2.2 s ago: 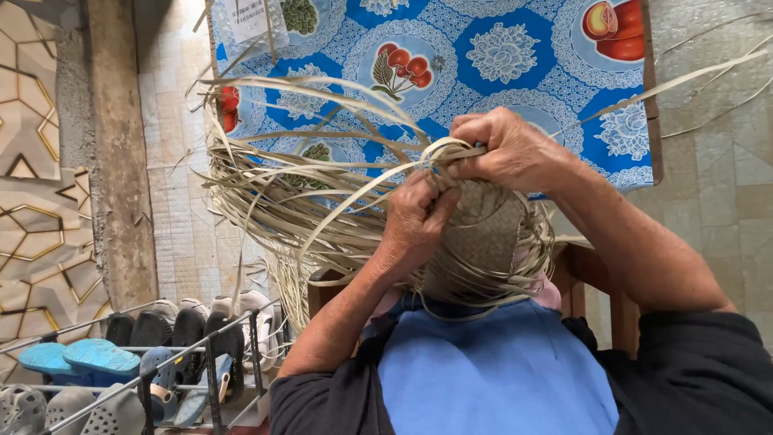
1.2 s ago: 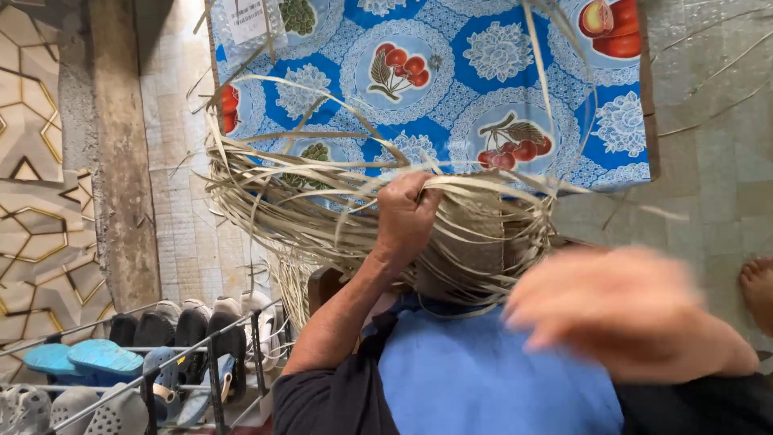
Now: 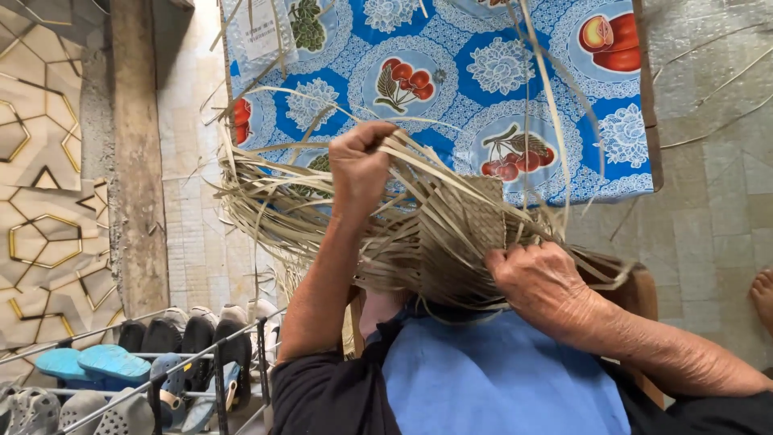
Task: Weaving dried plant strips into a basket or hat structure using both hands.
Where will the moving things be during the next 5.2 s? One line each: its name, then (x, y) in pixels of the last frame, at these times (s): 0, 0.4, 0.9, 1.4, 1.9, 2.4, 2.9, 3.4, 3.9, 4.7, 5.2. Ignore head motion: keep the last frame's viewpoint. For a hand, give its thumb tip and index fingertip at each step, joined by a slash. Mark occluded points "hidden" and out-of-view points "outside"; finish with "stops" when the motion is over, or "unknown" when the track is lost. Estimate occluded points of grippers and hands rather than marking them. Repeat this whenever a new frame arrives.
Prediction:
partly woven straw basket with loose strips: (463, 239) (465, 245) (466, 241) (466, 243) (468, 241) (465, 243) (470, 251) (468, 251) (468, 254) (474, 251) (475, 250)
left hand: (387, 149)/(401, 133) (268, 66)/(276, 68) (370, 200)/(349, 195) (426, 378)/(467, 369) (377, 434)/(397, 427) (356, 189)/(345, 174) (460, 192)/(452, 188) (445, 173)/(431, 185) (441, 165)/(433, 167) (446, 197)/(440, 194) (454, 195)/(444, 191)
right hand: (511, 267)/(505, 263) (524, 273)/(511, 274) (508, 239)/(510, 237) (482, 215)/(490, 228) (494, 167)/(498, 143) (455, 208)/(452, 198) (463, 225)/(459, 216) (459, 222)/(456, 214) (463, 222)/(458, 215) (464, 215)/(456, 205) (465, 208)/(460, 203)

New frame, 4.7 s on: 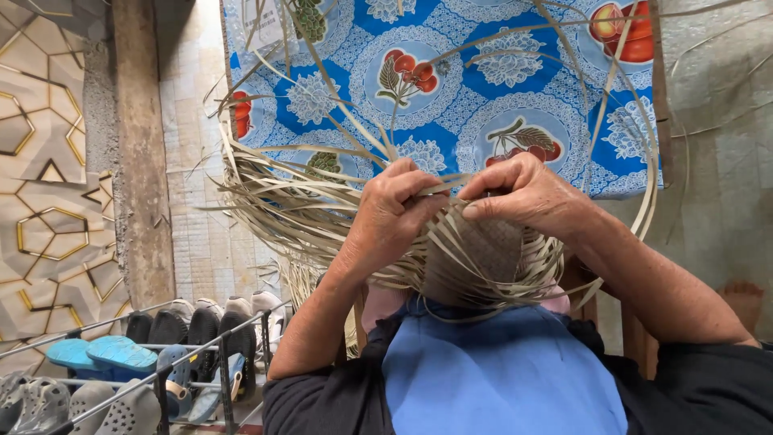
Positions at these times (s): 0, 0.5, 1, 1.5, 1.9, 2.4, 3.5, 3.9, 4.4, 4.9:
left hand: (448, 197)/(442, 193) (456, 194)/(446, 190) (471, 210)/(485, 198) (459, 200)/(456, 197) (452, 201)/(457, 198) (251, 221)/(156, 225) (455, 211)/(452, 215) (445, 203)/(448, 200) (447, 198)/(450, 197) (453, 203)/(448, 204)
right hand: (466, 214)/(458, 204) (467, 207)/(462, 202) (461, 208)/(460, 195) (467, 207)/(466, 203) (465, 206)/(468, 205) (467, 204)/(467, 206) (461, 206)/(463, 216) (457, 227)/(474, 218) (463, 232)/(462, 236) (470, 194)/(442, 197)

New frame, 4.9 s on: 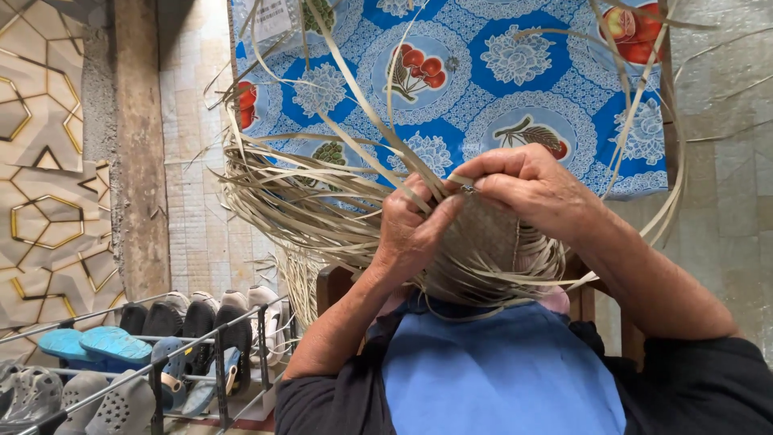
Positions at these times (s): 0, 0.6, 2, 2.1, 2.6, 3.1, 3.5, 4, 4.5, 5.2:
left hand: (461, 196)/(456, 198) (460, 185)/(458, 189) (430, 217)/(424, 223) (430, 214)/(425, 223) (430, 214)/(429, 222) (433, 213)/(431, 228) (443, 212)/(444, 217) (428, 208)/(434, 210) (437, 202)/(443, 204) (440, 203)/(445, 202)
right hand: (479, 187)/(451, 190) (463, 202)/(457, 185) (462, 204)/(452, 201) (460, 203)/(450, 203) (454, 204)/(455, 207) (450, 204)/(453, 210) (455, 204)/(456, 206) (442, 220)/(439, 215) (446, 281)/(464, 282) (465, 235)/(466, 231)

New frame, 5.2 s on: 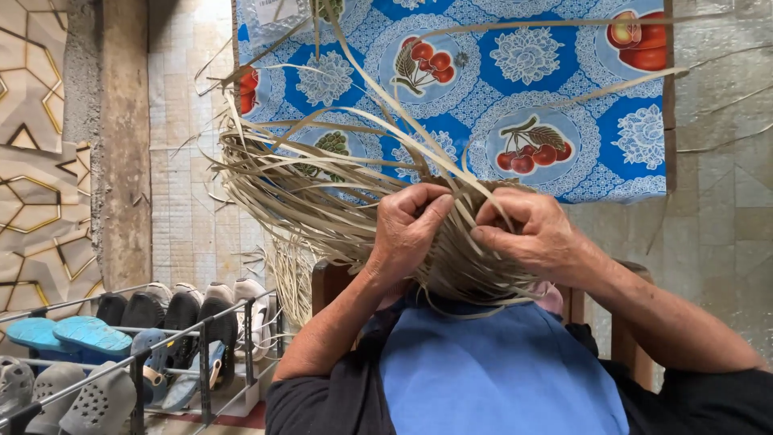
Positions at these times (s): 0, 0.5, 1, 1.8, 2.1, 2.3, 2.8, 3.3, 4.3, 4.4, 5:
partly woven straw basket with loose strips: (471, 248) (480, 248) (484, 245) (478, 246) (475, 246) (476, 246) (480, 247) (486, 240) (482, 241) (480, 241) (474, 242)
left hand: (450, 197)/(454, 196) (457, 198)/(453, 202) (463, 195)/(458, 202) (458, 187)/(455, 201) (459, 194)/(453, 204) (459, 191)/(451, 206) (465, 194)/(454, 204) (461, 187)/(460, 194) (460, 185)/(439, 207) (460, 184)/(438, 206) (423, 142)/(428, 155)
right hand: (473, 231)/(474, 227) (485, 198)/(455, 185) (458, 178)/(448, 178) (485, 219)/(494, 243) (479, 218)/(489, 225) (480, 226)/(478, 224) (488, 199)/(469, 198) (458, 168)/(468, 172) (638, 203)/outside (552, 361)/(513, 328) (514, 259)/(509, 259)

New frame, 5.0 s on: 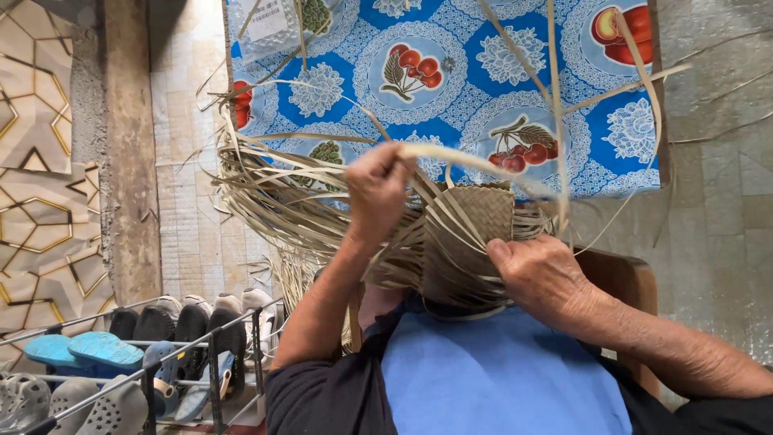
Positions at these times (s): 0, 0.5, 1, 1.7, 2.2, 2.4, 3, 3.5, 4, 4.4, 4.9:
left hand: (409, 148)/(416, 160) (326, 92)/(303, 91) (377, 167)/(386, 144) (436, 190)/(448, 177) (405, 155)/(409, 170) (307, 124)/(326, 126) (275, 74)/(290, 69) (441, 167)/(438, 174) (455, 173)/(455, 174) (445, 147)/(444, 153) (480, 179)/(483, 171)
right hand: (510, 259)/(505, 259) (485, 217)/(489, 204) (471, 189)/(473, 185) (459, 209)/(449, 217) (505, 142)/(498, 147) (563, 113)/(548, 117) (480, 175)/(483, 158) (454, 200)/(449, 191) (454, 212)/(448, 202) (461, 214)/(458, 209) (456, 203)/(457, 198)

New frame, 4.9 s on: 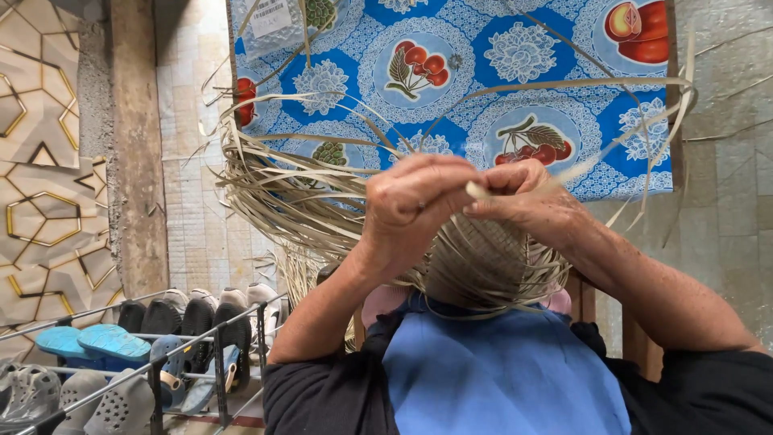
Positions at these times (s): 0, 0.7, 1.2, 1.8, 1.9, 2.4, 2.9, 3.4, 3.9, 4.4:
left hand: (485, 188)/(488, 179) (463, 195)/(462, 192) (472, 183)/(454, 167) (476, 199)/(493, 193) (488, 221)/(498, 216) (474, 200)/(465, 197) (474, 199)/(468, 197) (257, 218)/(153, 225) (458, 205)/(455, 213) (462, 198)/(459, 202)
right hand: (460, 208)/(461, 203) (472, 218)/(472, 205) (476, 206)/(474, 201) (472, 200)/(469, 195) (480, 196)/(474, 192) (476, 203)/(473, 205) (477, 194)/(474, 203) (475, 192)/(474, 198) (462, 199)/(461, 203) (470, 190)/(469, 198)

